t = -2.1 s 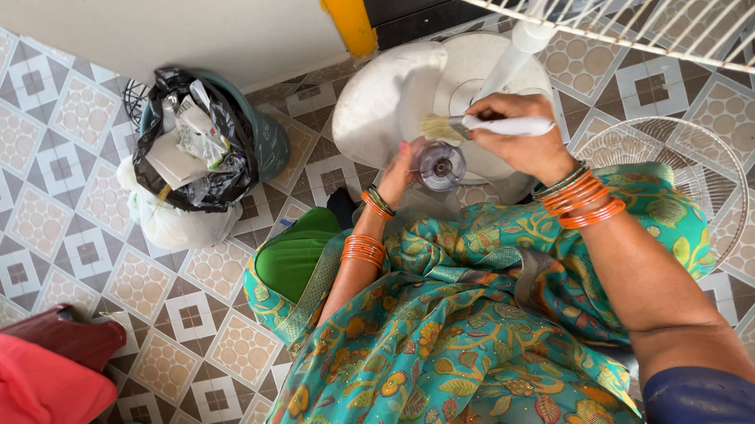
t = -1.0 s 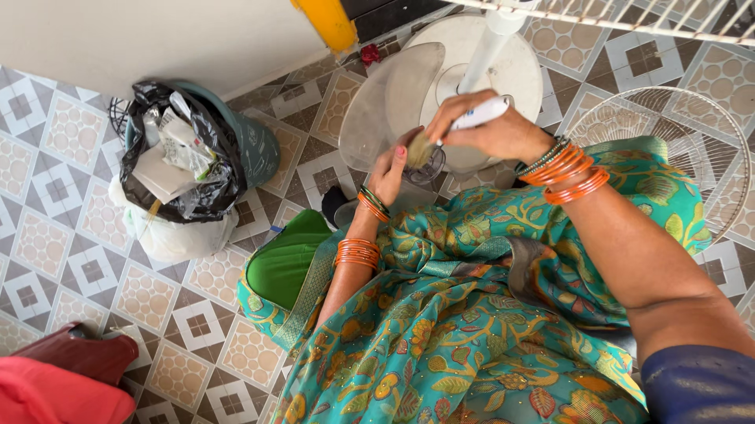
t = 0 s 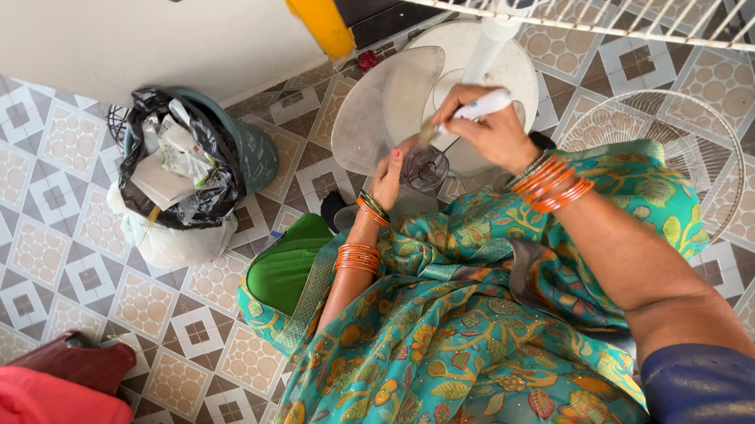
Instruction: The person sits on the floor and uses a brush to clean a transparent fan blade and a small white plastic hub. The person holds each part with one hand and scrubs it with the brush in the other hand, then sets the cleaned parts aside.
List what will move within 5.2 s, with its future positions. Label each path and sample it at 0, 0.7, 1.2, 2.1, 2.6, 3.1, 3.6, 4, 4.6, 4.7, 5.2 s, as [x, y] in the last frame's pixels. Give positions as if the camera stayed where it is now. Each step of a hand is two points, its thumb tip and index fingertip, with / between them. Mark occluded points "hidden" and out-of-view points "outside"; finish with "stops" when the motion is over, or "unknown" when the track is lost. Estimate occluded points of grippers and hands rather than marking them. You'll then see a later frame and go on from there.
white-handled paintbrush: [460, 115] [437, 140] [432, 143] [441, 138] [414, 189] [457, 119] [443, 116] [418, 173] [445, 123] [419, 160] [460, 107]
transparent plastic fan blade: [422, 166] [432, 171] [435, 181] [435, 183] [432, 175] stops
left hand: [395, 149]/[417, 138] [430, 171]/[423, 150] [441, 180]/[443, 153] [437, 179]/[441, 156] [429, 179]/[433, 164] [426, 165]/[426, 140] [421, 165]/[422, 141] [423, 168]/[421, 141] [427, 170]/[428, 144] [425, 174]/[427, 161] [427, 173]/[427, 146]
right hand: [445, 125]/[441, 124] [426, 143]/[416, 130] [423, 150]/[413, 131] [425, 145]/[422, 120] [398, 198]/[389, 177] [438, 123]/[438, 100] [427, 123]/[429, 90] [406, 177]/[396, 152] [425, 129]/[423, 98] [401, 169]/[399, 140] [445, 115]/[443, 93]

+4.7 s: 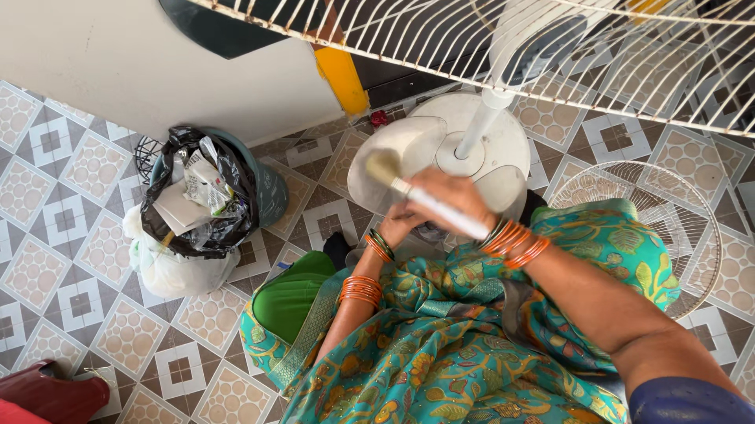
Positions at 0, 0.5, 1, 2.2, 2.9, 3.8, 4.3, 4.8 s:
white-handled paintbrush: [425, 199] [462, 158] [460, 163] [452, 171] [448, 173] [455, 168] [446, 176] [421, 210]
transparent plastic fan blade: [431, 217] [429, 218] [427, 214] [427, 217] [435, 221] [439, 223] stops
left hand: [426, 218]/[428, 207] [429, 216]/[429, 192] [426, 215]/[424, 190] [428, 224]/[425, 191] [437, 223]/[439, 195] [440, 225]/[442, 199] [443, 230]/[444, 204] [441, 228]/[442, 212]
right hand: [408, 206]/[408, 181] [449, 163]/[448, 144] [448, 172]/[443, 156] [431, 175]/[429, 158] [434, 175]/[433, 154] [438, 168]/[440, 147] [433, 173]/[430, 151] [418, 211]/[404, 189]

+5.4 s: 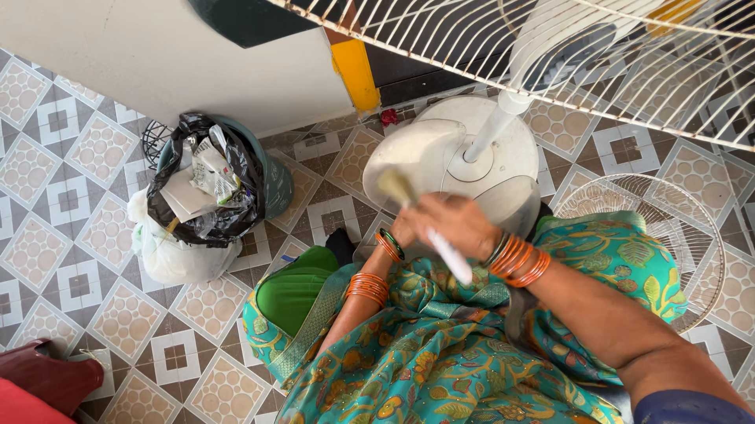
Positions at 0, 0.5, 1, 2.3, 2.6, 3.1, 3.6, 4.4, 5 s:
white-handled paintbrush: [427, 227] [425, 230] [447, 183] [434, 203] [429, 200] [411, 237] [427, 219] [422, 225] [420, 231]
right hand: [421, 229]/[404, 210] [419, 233]/[399, 220] [437, 184]/[426, 160] [428, 203]/[416, 183] [428, 201]/[413, 176] [410, 238]/[388, 225] [423, 225]/[407, 204] [418, 225]/[403, 210] [417, 239]/[395, 229]

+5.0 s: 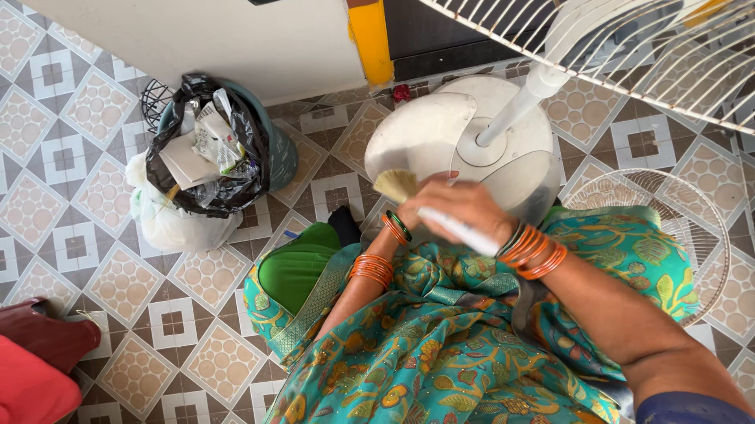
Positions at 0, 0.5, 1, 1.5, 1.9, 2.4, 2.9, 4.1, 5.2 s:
white-handled paintbrush: [434, 216] [453, 200] [485, 162] [513, 138] [437, 218] [437, 235] [498, 159] [536, 139] [444, 199]
transparent plastic fan blade: [446, 198] [440, 191] [449, 193] [452, 195] [444, 185] [414, 173] [413, 152] [445, 197] [452, 209]
left hand: [448, 200]/[454, 177] [410, 169]/[444, 163] [419, 177]/[438, 172] [454, 204]/[455, 168] [445, 203]/[442, 160] [424, 183]/[413, 150] [426, 176]/[390, 142] [447, 183]/[444, 150] [449, 191]/[454, 169]
right hand: [431, 223]/[408, 212] [440, 206]/[431, 189] [467, 157]/[470, 139] [492, 133]/[502, 109] [415, 224]/[411, 209] [418, 234]/[431, 215] [475, 152]/[470, 148] [512, 130]/[508, 111] [424, 203]/[421, 174]

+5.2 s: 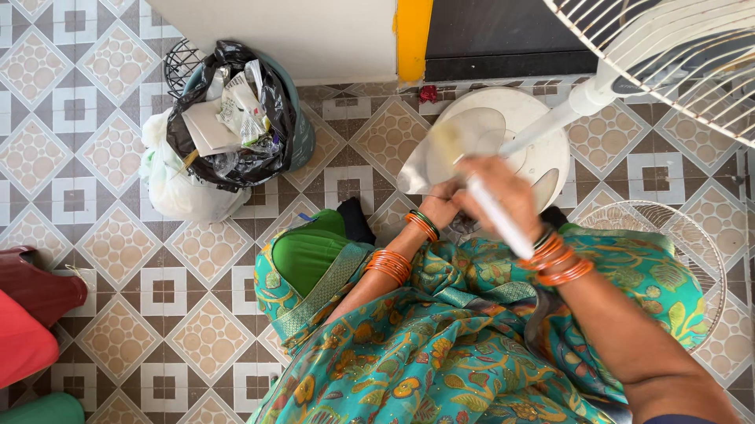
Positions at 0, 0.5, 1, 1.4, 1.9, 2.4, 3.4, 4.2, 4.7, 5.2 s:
white-handled paintbrush: [480, 192] [526, 159] [480, 196] [472, 205] [517, 159] [507, 168] [491, 205] [458, 233] [522, 164] [512, 155]
transparent plastic fan blade: [470, 210] [466, 209] [465, 204] [467, 198] [468, 199] [460, 185] [461, 182] [464, 197] [467, 201] [466, 209]
left hand: [469, 192]/[477, 170] [471, 193]/[477, 164] [464, 193]/[470, 163] [469, 199]/[470, 162] [470, 200]/[470, 154] [460, 195]/[454, 148] [432, 159]/[454, 140] [463, 194]/[468, 160] [468, 189]/[472, 159] [471, 195]/[477, 166]
right hand: [459, 193]/[462, 163] [505, 156]/[511, 133] [470, 193]/[466, 170] [463, 197]/[460, 175] [506, 157]/[508, 134] [494, 165]/[497, 147] [470, 204]/[468, 184] [448, 233]/[440, 211] [501, 160]/[511, 133] [497, 156]/[504, 127]

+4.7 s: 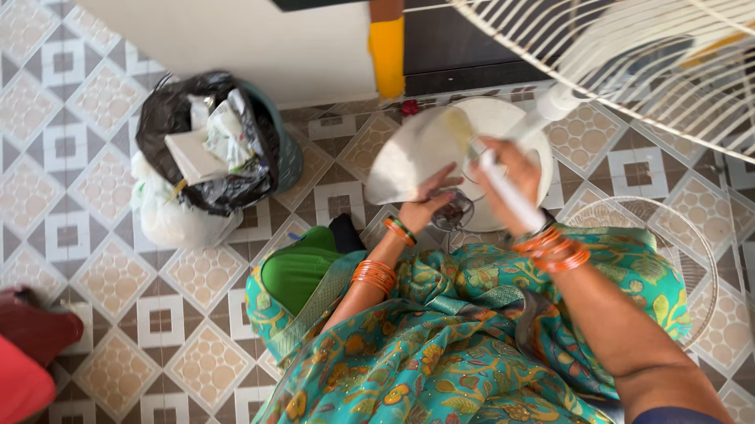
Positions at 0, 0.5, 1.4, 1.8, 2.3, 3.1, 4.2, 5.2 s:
white-handled paintbrush: [492, 170] [483, 162] [507, 148] [497, 148] [511, 167] [510, 167] [450, 222] [441, 229]
transparent plastic fan blade: [449, 208] [450, 217] [446, 206] [406, 176] [443, 169] [444, 213] stops
left hand: [449, 197]/[451, 168] [453, 203]/[457, 174] [437, 189]/[438, 162] [364, 171]/[372, 148] [412, 172]/[418, 170] [460, 221]/[447, 196] [455, 215]/[455, 203] [457, 213]/[454, 193]
right hand: [472, 167]/[478, 141] [469, 164]/[472, 136] [488, 149]/[495, 127] [483, 155]/[483, 155] [488, 151]/[481, 151] [488, 166]/[493, 155] [432, 224]/[429, 201] [423, 234]/[419, 215]

